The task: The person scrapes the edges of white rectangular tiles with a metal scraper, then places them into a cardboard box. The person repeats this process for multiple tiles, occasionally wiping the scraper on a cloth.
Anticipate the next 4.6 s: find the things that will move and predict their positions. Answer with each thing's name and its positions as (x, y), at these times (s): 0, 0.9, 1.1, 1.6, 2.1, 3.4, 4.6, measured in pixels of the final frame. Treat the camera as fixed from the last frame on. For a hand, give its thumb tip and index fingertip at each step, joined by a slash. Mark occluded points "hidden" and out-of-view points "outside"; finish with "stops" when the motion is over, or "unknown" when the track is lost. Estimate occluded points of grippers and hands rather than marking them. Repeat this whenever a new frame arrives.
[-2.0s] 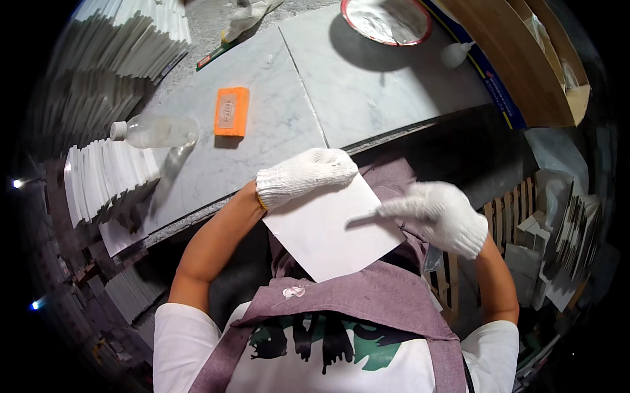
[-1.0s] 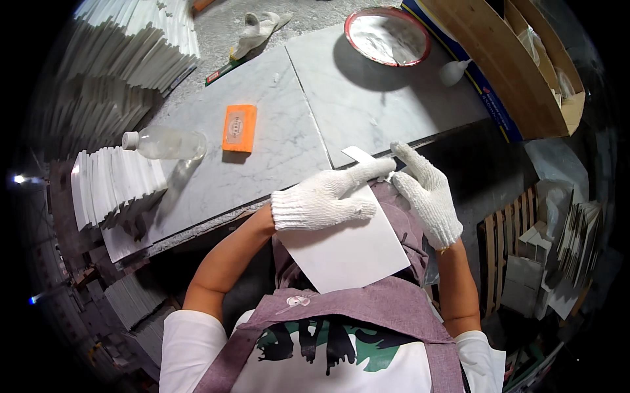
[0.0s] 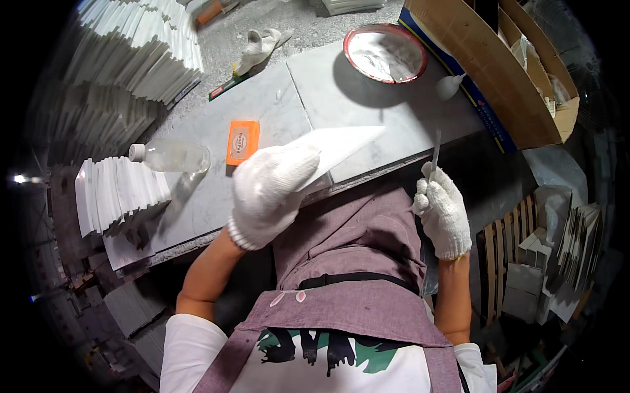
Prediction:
flat metal scraper blade: (435, 157) (395, 177) (387, 194) (364, 134) (354, 120) hidden (587, 196)
left hand: (313, 183)/(319, 158) (386, 200)/(378, 174) (402, 203)/(404, 203) (374, 142)/(371, 143) (362, 122)/(355, 130) (523, 161)/(521, 158) (583, 199)/(586, 199)
right hand: (430, 181)/(423, 166) (409, 203)/(416, 174) (405, 222)/(410, 195) (431, 258)/(429, 259) (422, 253)/(421, 252) (432, 259)/(431, 257) (573, 219)/(572, 220)

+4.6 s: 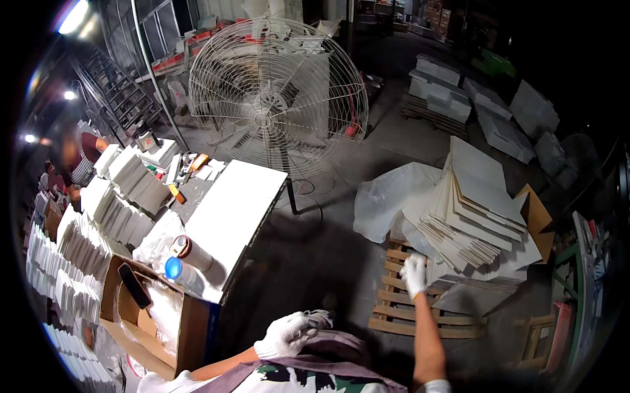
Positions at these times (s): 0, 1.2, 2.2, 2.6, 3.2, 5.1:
flat metal scraper blade: (317, 316) hidden (339, 199) (325, 210) (299, 328) hidden
left hand: (308, 331)/(312, 327) (328, 203)/(327, 197) (340, 207)/(336, 196) (334, 207)/(332, 212) (302, 325)/(308, 325) (174, 387)/(178, 391)
right hand: (407, 260)/(409, 259) (294, 102)/(295, 98) (299, 102)/(299, 100) (370, 129)/(368, 127) (313, 251)/(312, 253) (140, 330)/(146, 329)

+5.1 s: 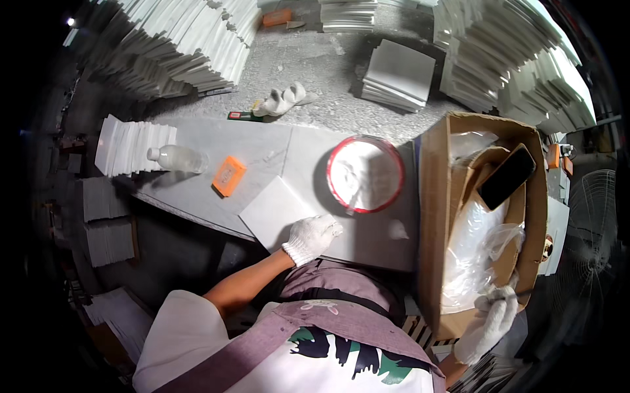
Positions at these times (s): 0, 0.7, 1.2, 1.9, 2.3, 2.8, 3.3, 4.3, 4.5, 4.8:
flat metal scraper blade: hidden (336, 205) (316, 218) (305, 221) (341, 235) (344, 232) (338, 234) (345, 236) stops
flat metal scraper blade: (352, 204) (352, 204) (352, 204) (354, 193) (357, 244) (334, 228) (352, 231) (335, 230) (342, 233) (335, 232)
left hand: (340, 229)/(333, 231) (303, 226)/(302, 218) (303, 240)/(312, 234) (294, 234)/(301, 225) (326, 238)/(328, 233) (329, 237)/(328, 241) (330, 237)/(331, 237) (328, 241)/(327, 241) stops
right hand: (504, 299)/(498, 291) (324, 229)/(337, 214) (309, 241)/(322, 225) (359, 197)/(369, 185) (363, 253)/(373, 239) (332, 246)/(340, 235) (345, 242)/(353, 230) (336, 252)/(344, 240) stops

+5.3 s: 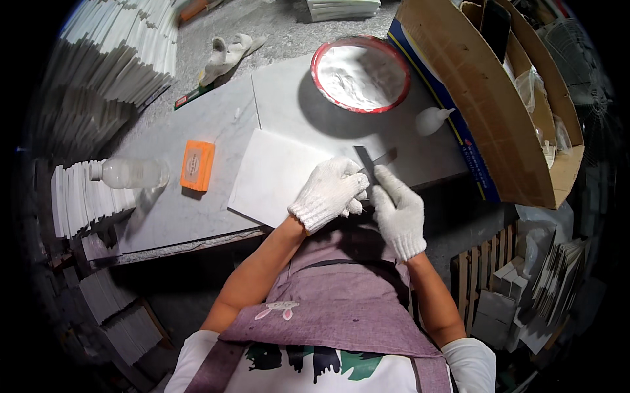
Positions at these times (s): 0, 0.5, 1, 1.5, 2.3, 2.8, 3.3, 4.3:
white square tile: (277, 178) (277, 178) (277, 178) (277, 178) (277, 178) (277, 178) (277, 178) (289, 185)
flat metal scraper blade: (383, 160) (373, 167) (383, 171) (384, 171) (373, 176) (378, 167) (368, 150) (311, 75)
flat metal scraper blade: (367, 164) (392, 161) (369, 176) (374, 176) (392, 170) (375, 175) (396, 163) (399, 167)
left hand: (363, 180)/(359, 184) (361, 179)/(360, 180) (353, 191)/(366, 172) (351, 189)/(359, 176) (355, 188)/(355, 179) (348, 179)/(346, 172) (342, 179)/(346, 168) (294, 159)/(275, 119)
right hand: (381, 188)/(381, 171) (389, 187)/(390, 170) (389, 201)/(388, 179) (390, 201)/(390, 182) (394, 197)/(398, 178) (385, 204)/(387, 182) (404, 190)/(417, 160) (397, 187)/(406, 158)

